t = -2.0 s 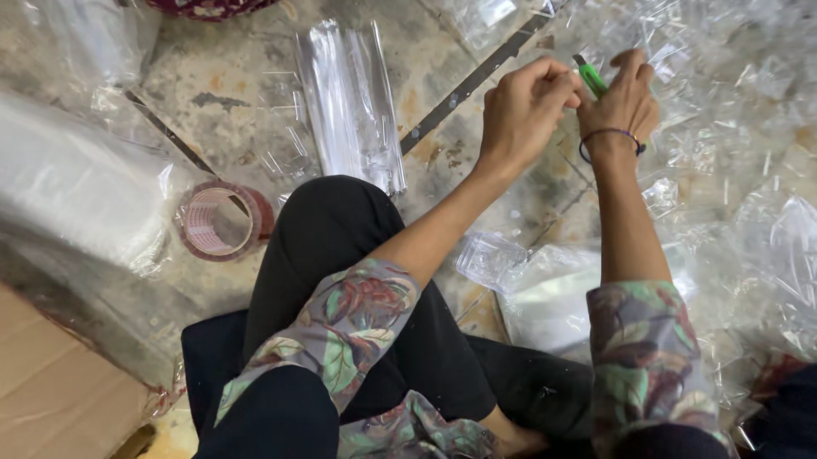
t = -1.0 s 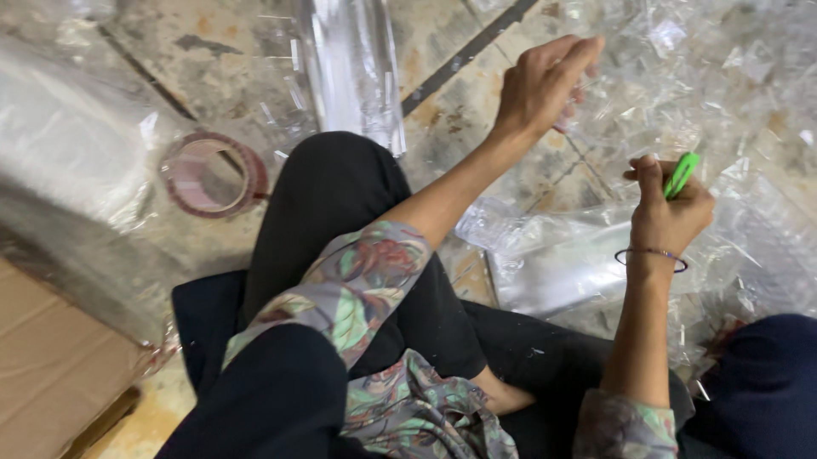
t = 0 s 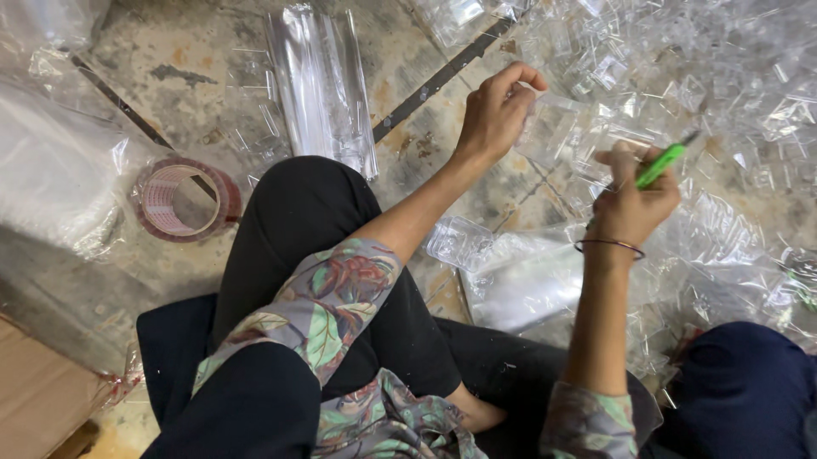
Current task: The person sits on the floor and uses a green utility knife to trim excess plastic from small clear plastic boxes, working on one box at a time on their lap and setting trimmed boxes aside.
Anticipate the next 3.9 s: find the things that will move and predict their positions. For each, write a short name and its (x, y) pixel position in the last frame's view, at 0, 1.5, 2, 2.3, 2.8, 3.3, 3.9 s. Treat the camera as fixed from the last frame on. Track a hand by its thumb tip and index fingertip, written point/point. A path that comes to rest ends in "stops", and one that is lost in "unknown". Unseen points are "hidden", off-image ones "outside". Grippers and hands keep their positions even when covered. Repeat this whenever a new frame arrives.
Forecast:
green utility knife: (661, 164) (633, 214) (630, 194) (602, 191) (562, 205) (584, 217) (590, 196)
small clear plastic box: (562, 134) (566, 165) (565, 152) (549, 159) (531, 174) (530, 169) (533, 147)
left hand: (526, 92)/(538, 90) (538, 117)/(544, 122) (530, 117)/(541, 135) (529, 131)/(546, 133) (523, 135)/(528, 155) (521, 140)/(517, 159) (514, 118)/(523, 122)
right hand: (627, 143)/(626, 147) (597, 184)/(585, 191) (632, 201)/(625, 185) (609, 197)/(613, 187) (569, 212)/(574, 208) (585, 222)/(587, 210) (557, 179)/(565, 176)

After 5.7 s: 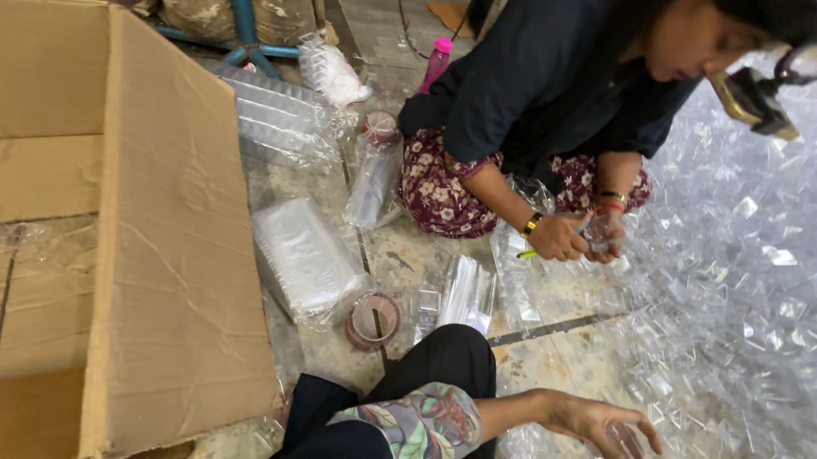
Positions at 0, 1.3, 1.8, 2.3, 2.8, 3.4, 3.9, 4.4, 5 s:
green utility knife: hidden outside outside outside outside outside outside outside (643, 425)
small clear plastic box: (628, 440) (705, 431) (677, 416) (681, 409) (677, 429) (703, 443) (686, 442) (639, 425) (616, 410)
left hand: outside/(658, 456) outside/(662, 438) outside/(643, 411) (619, 450)/(639, 401) (601, 438)/(645, 415) outside/(670, 440) outside/(648, 432) (606, 391)/(600, 392) (622, 393)/(619, 384)
right hand: (649, 429)/(656, 432) outside outside outside outside outside outside (573, 446)/(614, 426) (623, 426)/(647, 406)

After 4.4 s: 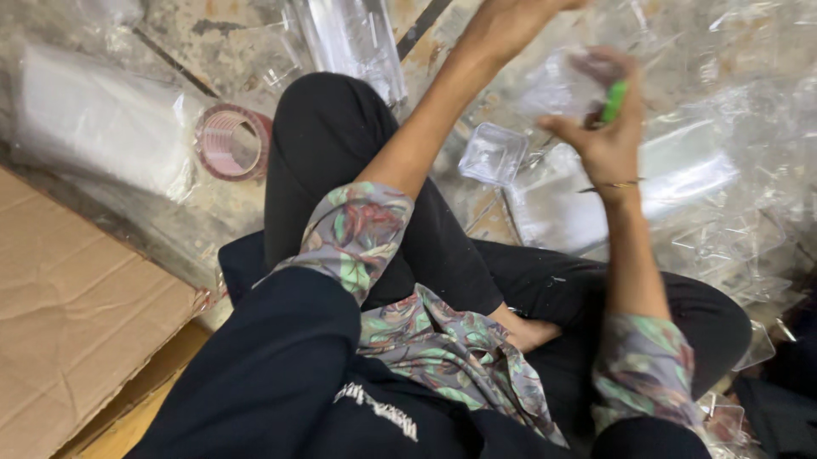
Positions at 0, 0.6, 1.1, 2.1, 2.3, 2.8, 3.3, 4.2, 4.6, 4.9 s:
green utility knife: (614, 101) (655, 10) (726, 64) (632, 110) (687, 80) (808, 12) (794, 28) (795, 99) (679, 93) (746, 102)
small clear plastic box: (562, 87) (507, 64) stops
small clear plastic box: hidden hidden (671, 7) (627, 26) (628, 59) outside outside (632, 61) (624, 63) (632, 68)
left hand: (575, 8)/(572, 12) outside (635, 44)/outside (618, 89)/outside (615, 106)/outside (643, 49)/outside (635, 23)/outside (614, 122)/(675, 15) (621, 122)/(659, 9) (629, 120)/outside
right hand: (539, 121)/(591, 57) (625, 32)/outside (645, 69)/(718, 13) (658, 101)/(636, 105) (679, 91)/(655, 95) (751, 15)/outside (769, 5)/(766, 16) (737, 92)/(809, 23) (650, 82)/(683, 29) (676, 89)/outside

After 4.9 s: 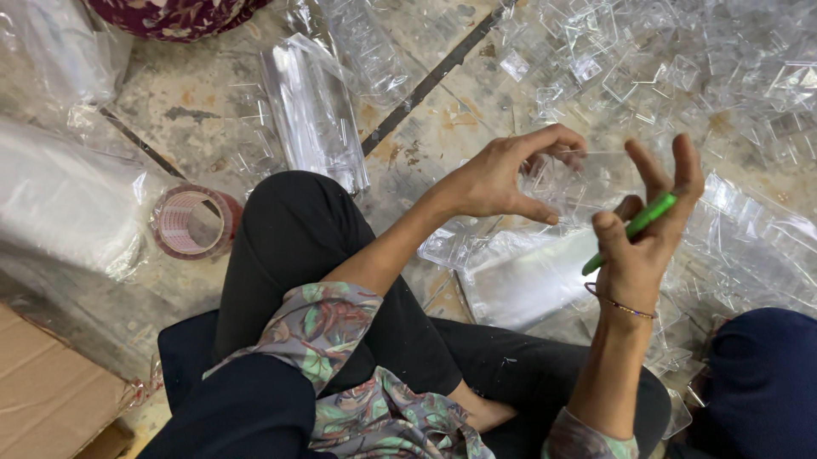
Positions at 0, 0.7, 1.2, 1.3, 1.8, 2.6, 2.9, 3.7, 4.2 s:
green utility knife: (642, 221) (567, 118) (611, 216) (601, 224) (623, 245) (627, 252) (677, 244) (607, 230) (604, 222)
small clear plastic box: (559, 185) (509, 79) (534, 108) (540, 147) (546, 141) (541, 200) (564, 207) (547, 214) (555, 242)
small clear plastic box: hidden hidden (616, 163) (613, 148) (614, 183) (614, 246) (622, 225) (601, 230) (598, 246)
left hand: (561, 224)/(584, 140) (536, 103)/(504, 40) (540, 118)/(550, 90) (534, 121)/(565, 115) (534, 125)/(565, 104) (542, 170)/(585, 165) (563, 205)/(584, 189) (566, 253)/(567, 185) (568, 279)/(585, 204)
right hand: (593, 208)/(665, 150) (551, 119)/(583, 98) (639, 167)/(598, 159) (627, 180)/(590, 168) (639, 190)/(635, 177) (642, 224)/(611, 183) (647, 206)/(644, 205) (571, 217)/(571, 221) (573, 215)/(566, 216)

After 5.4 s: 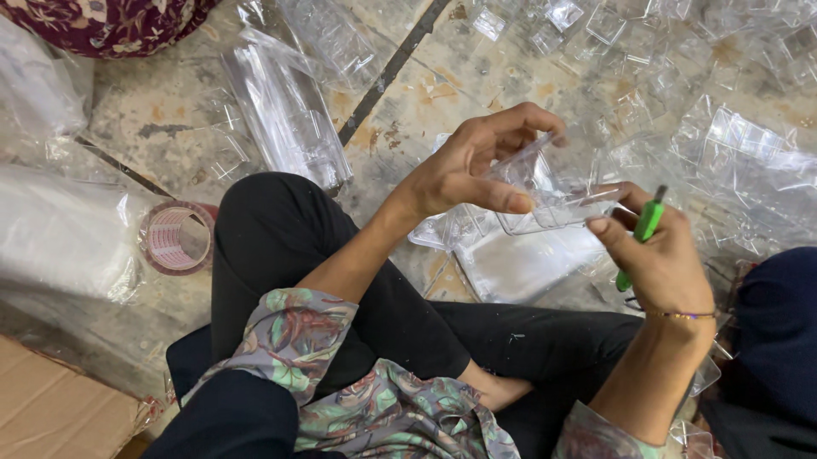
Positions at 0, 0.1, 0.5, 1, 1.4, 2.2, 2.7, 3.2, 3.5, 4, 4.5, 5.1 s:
green utility knife: (647, 223) (640, 223) (623, 213) (641, 209) (719, 216) (640, 112) (728, 143) (697, 168) (687, 173) (563, 154) (499, 171) (477, 162)
stack of clear plastic boxes: (437, 229) (437, 229) (437, 229) (437, 229) (437, 229) (437, 229) (437, 229) (437, 229) (437, 229) (437, 229) (437, 229) (477, 219)
small clear plastic box: (526, 176) (524, 176) (519, 177) (528, 201) (522, 154) (518, 120) (523, 109) (552, 152) (567, 134) (511, 124) (490, 155) hidden
small clear plastic box: hidden hidden hidden hidden hidden hidden (696, 140) (646, 154) (651, 108) hidden hidden hidden
left hand: (518, 212)/(557, 149) (522, 213)/(557, 149) (519, 221)/(548, 150) (512, 224)/(553, 164) (536, 200)/(553, 115) (546, 166)/(540, 69) (544, 153)/(536, 51) (537, 185)/(571, 104) (557, 185)/(576, 81) (500, 49)/(519, 6) (550, 106)/(531, 33) (531, 232)/(548, 148)
right hand: (594, 219)/(592, 207) (585, 229)/(588, 206) (560, 223)/(577, 198) (605, 201)/(607, 162) (663, 182)/(670, 185) (616, 118)/(644, 104) (689, 119)/(684, 121) (667, 147)/(668, 120) (637, 164)/(694, 82) (503, 168)/(543, 108) (463, 179)/(498, 181) (467, 238)/(506, 244)

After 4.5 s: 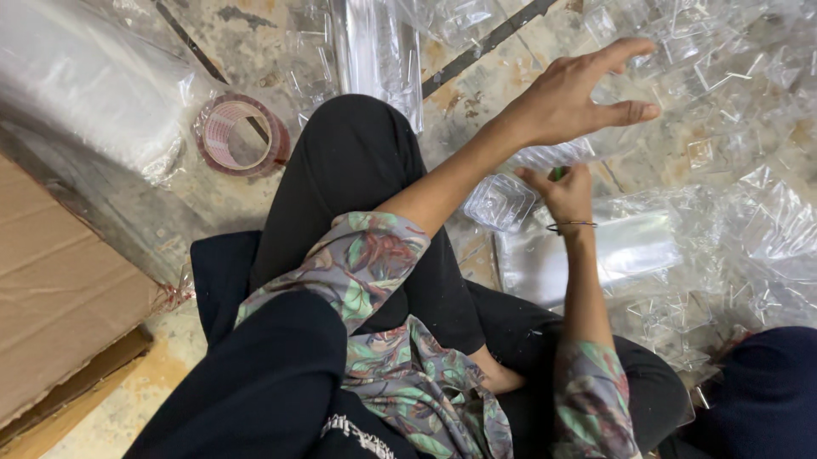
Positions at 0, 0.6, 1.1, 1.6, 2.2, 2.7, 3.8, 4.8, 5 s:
green utility knife: (558, 173) (546, 158) (534, 142) (546, 147) outside outside (703, 235) (702, 257) (671, 250)
stack of clear plastic boxes: (499, 203) (531, 212) (544, 84) (528, 87) (538, 72) stops
small clear plastic box: hidden hidden hidden hidden hidden hidden (632, 202) (622, 227) (612, 230)
left hand: (649, 125)/(654, 48) (629, 234)/(684, 159) (527, 118)/(579, 29) (529, 66)/outside (599, 207)/(595, 214) (612, 249)/(599, 251) (605, 195)/(598, 204) (590, 212)/(589, 209) (583, 230)/(581, 229)
right hand: (521, 170)/(553, 183) (516, 227)/(553, 243) (483, 145)/(527, 142) (492, 166)/(566, 110) outside outside (681, 202)/(678, 180) (678, 226)/(675, 207) (661, 226)/(657, 205)

